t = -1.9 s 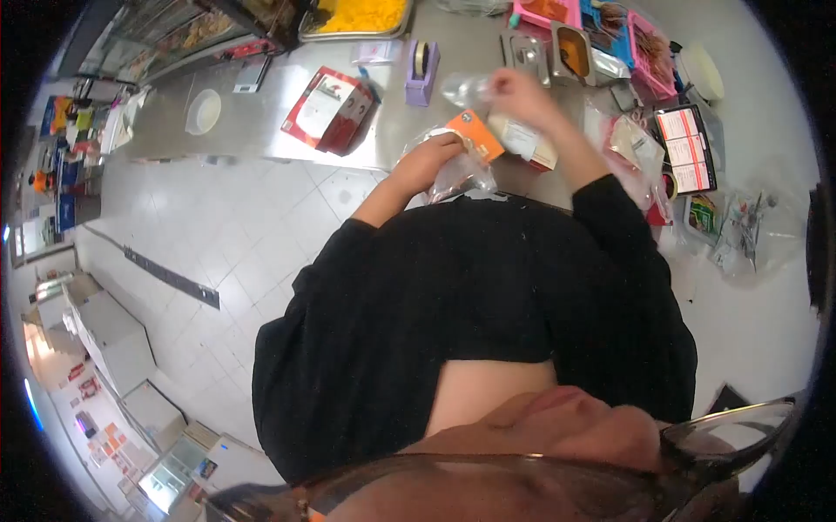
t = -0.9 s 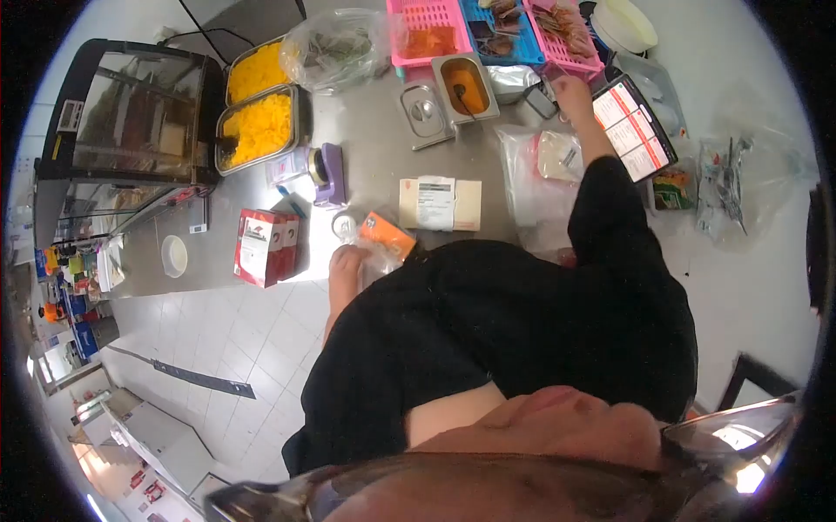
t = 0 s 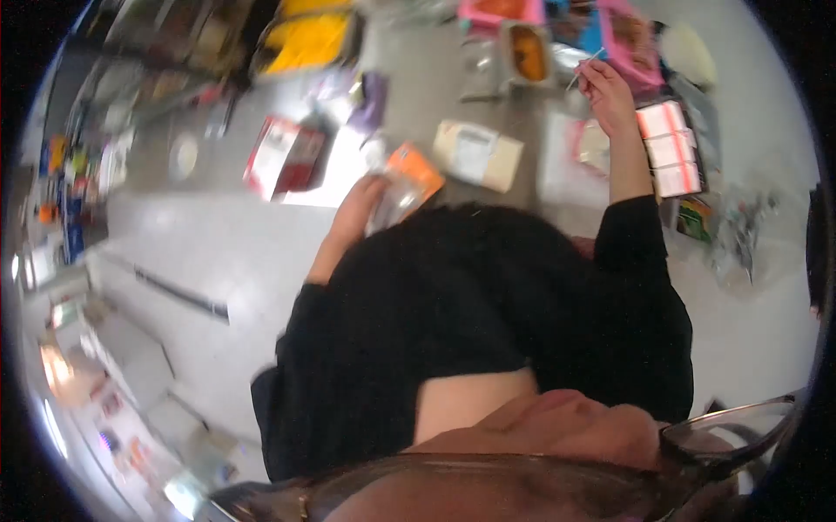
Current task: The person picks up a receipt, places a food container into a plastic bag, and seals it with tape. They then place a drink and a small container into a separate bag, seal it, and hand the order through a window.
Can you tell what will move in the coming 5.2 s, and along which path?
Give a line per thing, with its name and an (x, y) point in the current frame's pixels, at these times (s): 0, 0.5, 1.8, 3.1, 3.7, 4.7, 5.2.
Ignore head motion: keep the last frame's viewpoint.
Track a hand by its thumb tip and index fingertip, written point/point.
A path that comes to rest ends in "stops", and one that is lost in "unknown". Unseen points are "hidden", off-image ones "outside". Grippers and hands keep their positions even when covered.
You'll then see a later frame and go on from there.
orange food box in clear bag: (405, 181) (402, 189) (402, 184) (396, 189) (410, 178) (435, 151) (435, 151)
large clear plastic bag: hidden hidden hidden hidden (571, 174) (674, 198) (637, 219)
thin twist tie: (585, 69) (388, 160) hidden (395, 189) hidden hidden hidden
left hand: (379, 188)/(387, 185) (382, 198)/(390, 183) (386, 194)/(385, 176) (390, 192)/(388, 189) (414, 215)/(394, 175) (622, 174)/(622, 157) (597, 194)/(601, 184)
right hand: (586, 67)/(581, 62) (384, 168)/(384, 161) (398, 179)/(394, 173) (399, 190)/(399, 186) (589, 184)/(588, 180) (726, 205)/(725, 189) (704, 243)/(696, 230)

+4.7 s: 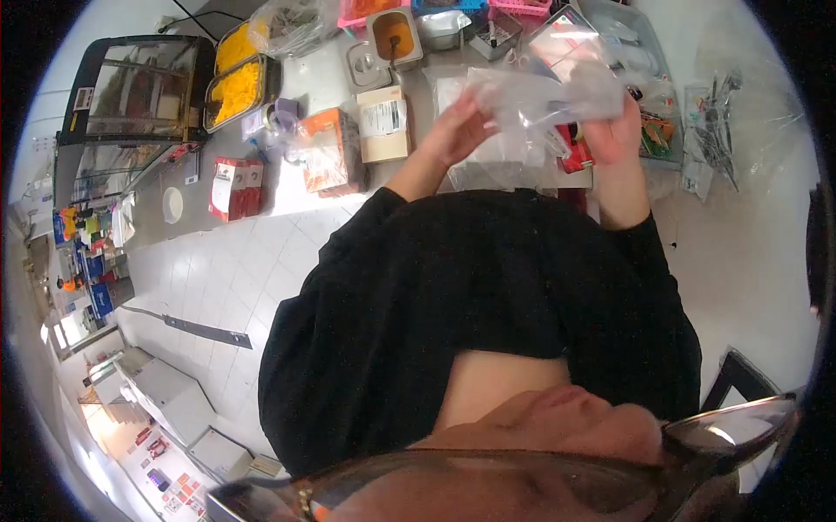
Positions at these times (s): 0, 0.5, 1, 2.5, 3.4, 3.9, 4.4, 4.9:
large clear plastic bag: (542, 102) (495, 142) (439, 188) (399, 231) (443, 218) (535, 258) (456, 254) (401, 224)
left hand: (469, 103)/(482, 89) (425, 132)/(440, 122) (388, 171)/(388, 172) (394, 200)/(387, 185) (446, 180)/(458, 167) (447, 196)/(464, 180) (409, 223)/(412, 220) (329, 223)/(341, 223)
right hand: (615, 79)/(596, 59) (614, 141)/(594, 130) (552, 189)/(554, 183) (428, 217)/(445, 229) (477, 229)/(490, 223) (636, 290)/(655, 279) (529, 304)/(533, 296) (505, 236)/(503, 226)

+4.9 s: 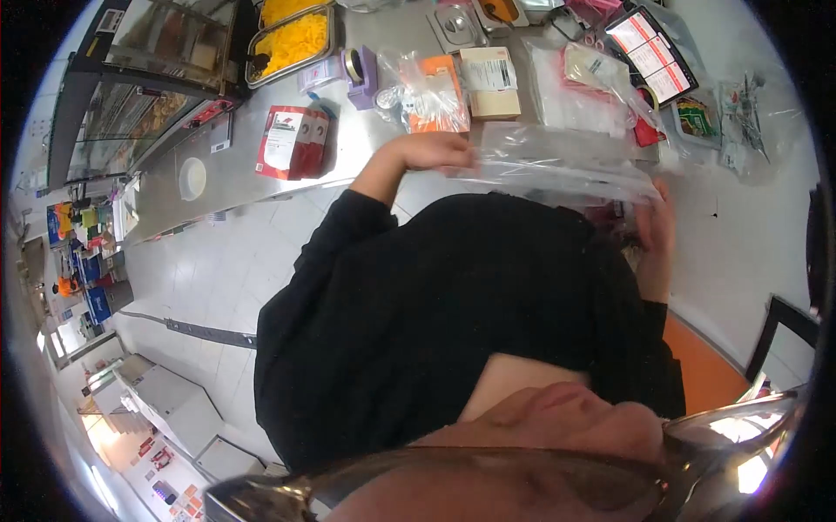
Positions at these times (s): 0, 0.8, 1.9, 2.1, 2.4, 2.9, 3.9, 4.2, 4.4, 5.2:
beige food box with label: (489, 82) (484, 77) (525, 92) (536, 120) (526, 123) (519, 113) stops
large clear plastic bag: (555, 170) (418, 136) (528, 101) (530, 110) (518, 103) (518, 105) (532, 62) (531, 64) (525, 77) (558, 117)
dark sauce packet: hidden hidden hidden hidden hidden hidden outside outside (509, 42) hidden
left hand: (465, 167)/(474, 170) (357, 155)/(357, 133) (496, 91)/(495, 77) (498, 106)/(492, 66) (477, 109)/(477, 62) (476, 126)/(465, 74) (469, 108)/(479, 58) (464, 96)/(465, 53) (467, 91)/(470, 60) (501, 102)/(500, 83)
right hand: (648, 183)/(642, 175) (468, 80)/(492, 51) (531, 122)/(546, 77) (545, 148)/(527, 106) (534, 143)/(508, 107) (563, 120)/(577, 103) outside outside (505, 96)/(498, 92) (619, 87)/(613, 82)

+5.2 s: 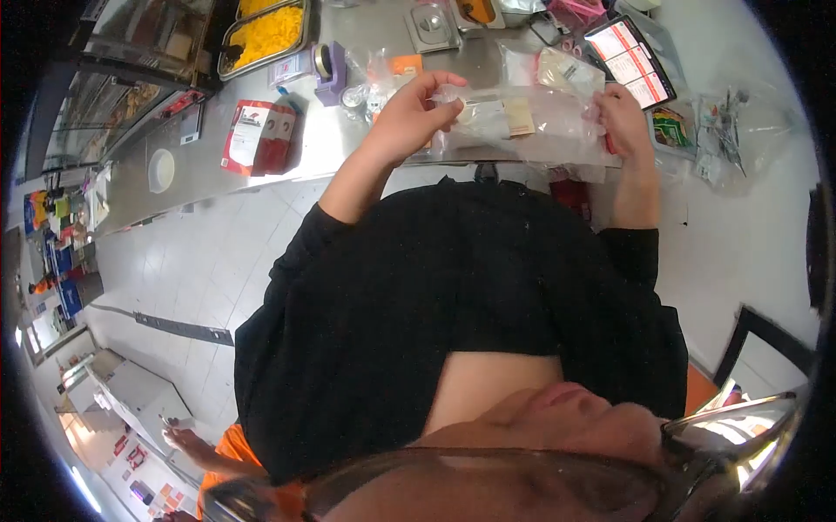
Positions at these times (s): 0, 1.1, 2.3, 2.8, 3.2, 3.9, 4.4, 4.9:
beige food box with label: (494, 119) (518, 151) (471, 126) (473, 130) (476, 128) (477, 132) (477, 125) (467, 137)
large clear plastic bag: (522, 123) (552, 110) (495, 96) (489, 116) (480, 114) (483, 134) (471, 101) (470, 106)
thin twist tie: hidden hidden hidden (554, 21) (535, 34) (478, 111) stops
left hand: (462, 106)/(463, 87) (529, 106)/(538, 108) (478, 105)/(476, 97) (468, 115)/(474, 106) (470, 123)/(472, 113) (468, 120)/(474, 116) (472, 103)/(460, 104) (472, 118)/(469, 115)
right hand: (591, 95)/(586, 89) (622, 76)/(633, 42) (547, 15)/(545, 16) (554, 18)/(557, 19) (532, 36)/(529, 36) (484, 128)/(480, 114) (480, 120)/(482, 115) (481, 118)/(481, 115)

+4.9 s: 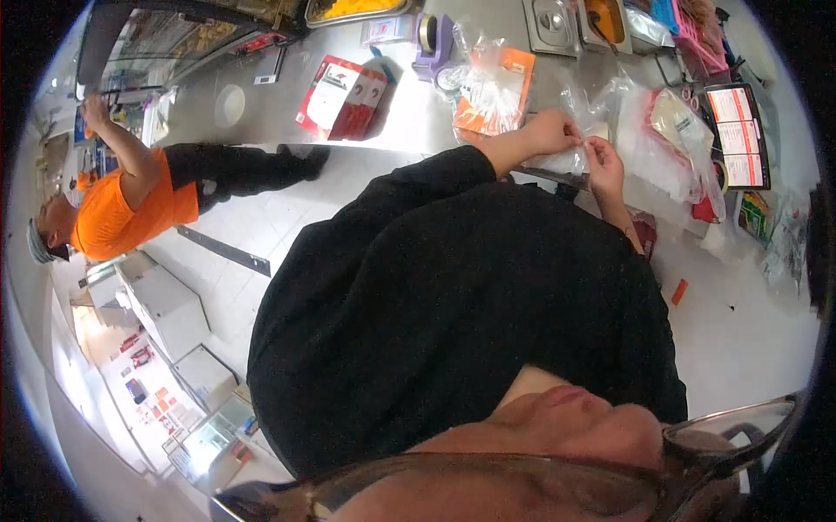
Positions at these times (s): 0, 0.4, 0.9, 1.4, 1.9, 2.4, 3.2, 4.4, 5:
beige food box with label: (562, 150) (560, 150) (568, 155) (588, 152) (596, 152) (600, 154) (593, 150) (597, 150) hidden
large clear plastic bag: (577, 128) (570, 140) (581, 150) (607, 141) (616, 141) (618, 141) (609, 132) (612, 132) hidden
left hand: (577, 144)/(574, 139) (576, 147)/(573, 143) (577, 147)/(571, 138) (580, 141)/(581, 136) (582, 137)/(580, 133) (580, 138)/(579, 133) (579, 138)/(576, 134) (581, 136)/(582, 134) (665, 217)/(664, 208)
right hand: (585, 144)/(585, 140) (584, 144)/(585, 141) (582, 145)/(580, 143) (706, 226)/(708, 224) (711, 229)/(708, 224) (721, 227)/(721, 227) (742, 154)/(746, 144) (746, 146)/(751, 132) (633, 479)/(636, 482)

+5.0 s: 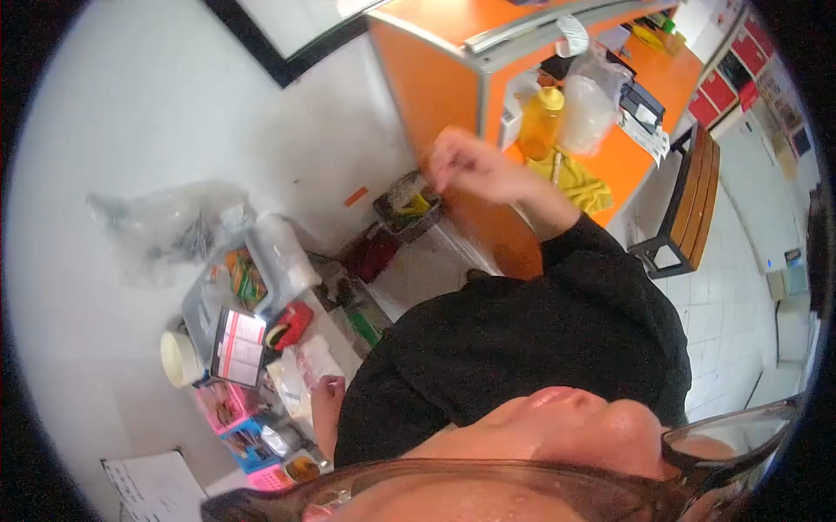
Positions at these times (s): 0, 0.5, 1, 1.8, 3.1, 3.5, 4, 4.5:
white printed receipt: hidden (623, 21) (377, 202) (336, 478) (341, 476) (367, 466) (393, 481) (399, 482)
strip of clear tape: hidden hidden hidden hidden (311, 469) (340, 455) (366, 489) (371, 495)
left hand: (339, 380)/(337, 380) (394, 255)/(391, 244) (388, 255)/(367, 218) (321, 489)/(328, 480) (346, 498)/(341, 486) (374, 466)/(371, 469) (389, 491)/(384, 484) (419, 486)/(431, 480)
right hand: (447, 177)/(442, 168) (607, 17)/(614, 14) (394, 186)/(389, 163) (277, 481)/(267, 483) (327, 469)/(303, 474) (331, 451)/(315, 456) (367, 485)/(361, 493) (374, 498)/(374, 500)

